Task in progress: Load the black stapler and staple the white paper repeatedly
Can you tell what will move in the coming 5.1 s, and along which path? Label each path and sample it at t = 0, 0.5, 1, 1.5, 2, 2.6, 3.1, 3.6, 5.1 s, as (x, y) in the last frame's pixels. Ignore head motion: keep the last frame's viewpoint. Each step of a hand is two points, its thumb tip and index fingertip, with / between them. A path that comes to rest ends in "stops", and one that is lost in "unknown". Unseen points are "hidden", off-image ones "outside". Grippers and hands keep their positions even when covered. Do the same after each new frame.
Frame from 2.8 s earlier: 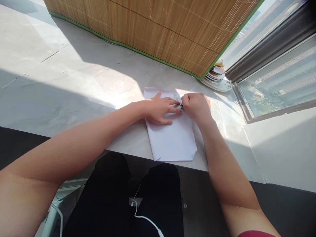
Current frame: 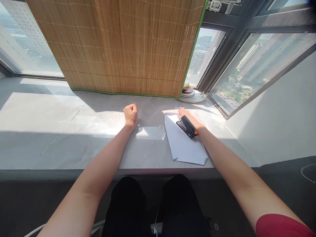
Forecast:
black stapler: (188, 126) (129, 127) (127, 127) (127, 131) (115, 125) (117, 121) (128, 141) stops
white paper: (184, 138) (125, 142) (120, 146) stops
short staple piece: hidden hidden hidden hidden hidden (85, 131) (78, 129) (78, 129) hidden
right hand: (177, 116)/(175, 112) (126, 115)/(126, 114) (129, 132)/(130, 128) (135, 134)/(136, 135) (117, 129)/(111, 126) (116, 127)/(111, 120) (127, 116)/(127, 114) (129, 110)/(126, 109) unknown

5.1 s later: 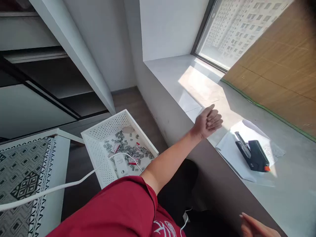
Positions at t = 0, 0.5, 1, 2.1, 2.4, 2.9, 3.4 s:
left hand: (215, 103)/(207, 118) (149, 140)/(147, 138) unknown

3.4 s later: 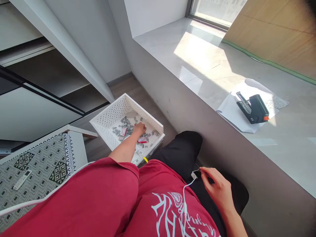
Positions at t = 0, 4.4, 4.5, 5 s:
black stapler: (254, 109) (279, 123) (293, 130) (297, 130)
staple strip: hidden (223, 76) (223, 75) (242, 78)
staple strip: hidden (221, 78) (221, 78) (236, 79)
left hand: (145, 129)/(144, 129) (218, 75)/(219, 72) (217, 76)/(222, 69) (232, 82)/(231, 78)
right hand: (202, 172)/(199, 170) (278, 128)/(282, 127) (293, 135)/(297, 134) (296, 135)/(301, 136)

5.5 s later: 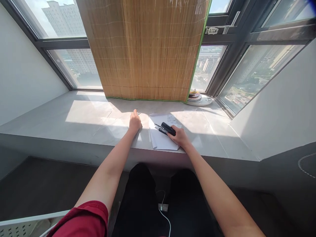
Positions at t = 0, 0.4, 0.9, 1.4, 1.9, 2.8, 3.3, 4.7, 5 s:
staple strip: (139, 114) (153, 121) (159, 127) hidden hidden hidden hidden hidden hidden
staple strip: (133, 117) (140, 114) (140, 114) (140, 114) (140, 114) (139, 114) (146, 115) (143, 115) (143, 114)
left hand: (142, 117)/(141, 112) (153, 117)/(155, 119) (156, 126)/(158, 127) (158, 126)/(160, 127) (158, 130)/(157, 120) (139, 116)/(140, 112) (144, 116)/(146, 115) (142, 115)/(144, 112) (158, 130)/(161, 127)
right hand: (167, 134)/(171, 133) (167, 133)/(170, 132) (167, 133)/(169, 131) (168, 133)/(169, 132) (167, 132)/(170, 131) (166, 134)/(167, 130) (166, 134)/(167, 131) (167, 134)/(167, 129) (171, 130)/(170, 126)

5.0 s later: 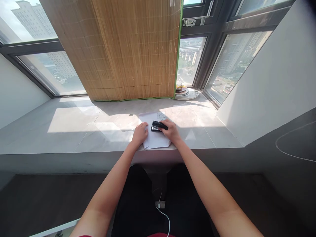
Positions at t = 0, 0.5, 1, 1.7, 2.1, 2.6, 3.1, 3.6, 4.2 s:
black stapler: (159, 126) (159, 128) (161, 127) (160, 128) (151, 126) (145, 128) (158, 128) (161, 129) (161, 129)
staple strip: hidden hidden hidden hidden hidden (126, 133) (131, 133) (133, 131) (179, 105)
left hand: (147, 130)/(151, 126) (153, 133)/(152, 124) (156, 134)/(152, 124) (119, 125)/(132, 119) (123, 129)/(133, 121) (123, 130)/(131, 121) (126, 126)/(141, 121) (127, 122)/(142, 120) (132, 129)/(128, 125)
right hand: (159, 128)/(158, 124) (158, 129)/(156, 125) (168, 131)/(166, 126) (165, 127)/(165, 122) (151, 127)/(149, 125) (148, 130)/(144, 127) (154, 127)/(155, 121) (139, 130)/(136, 133) (181, 108)/(180, 109)

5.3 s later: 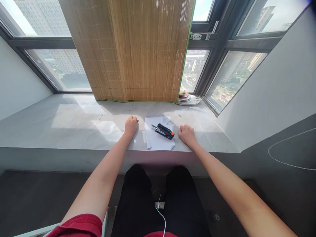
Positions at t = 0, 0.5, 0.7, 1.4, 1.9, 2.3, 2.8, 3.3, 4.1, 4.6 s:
black stapler: (164, 131) (164, 131) (164, 131) (167, 130) (167, 130) (168, 130) (170, 129) (167, 135) (183, 123) (182, 124)
white paper: (159, 133) (159, 133) (159, 133) (159, 133) (159, 133) (159, 133) (159, 133) (159, 133) (161, 134) (164, 139)
staple strip: (137, 120) (146, 117) (146, 120) (151, 122) (157, 129) (158, 130) (160, 129) hidden hidden hidden
left hand: (134, 121)/(138, 122) (145, 120)/(148, 119) (145, 121)/(147, 122) (151, 123)/(153, 122) (157, 130)/(158, 129) (158, 130)/(158, 130) (159, 129)/(159, 128) (161, 142)/(161, 129) (159, 120)/(158, 121) (162, 119)/(162, 118)
right hand: (181, 129)/(180, 132) (181, 129)/(180, 132) (181, 129)/(180, 132) (168, 132)/(166, 127) (169, 132)/(167, 127) (169, 131)/(167, 127) (171, 129)/(170, 124) (167, 137)/(165, 132) (183, 123)/(184, 120) (183, 125)/(183, 121)

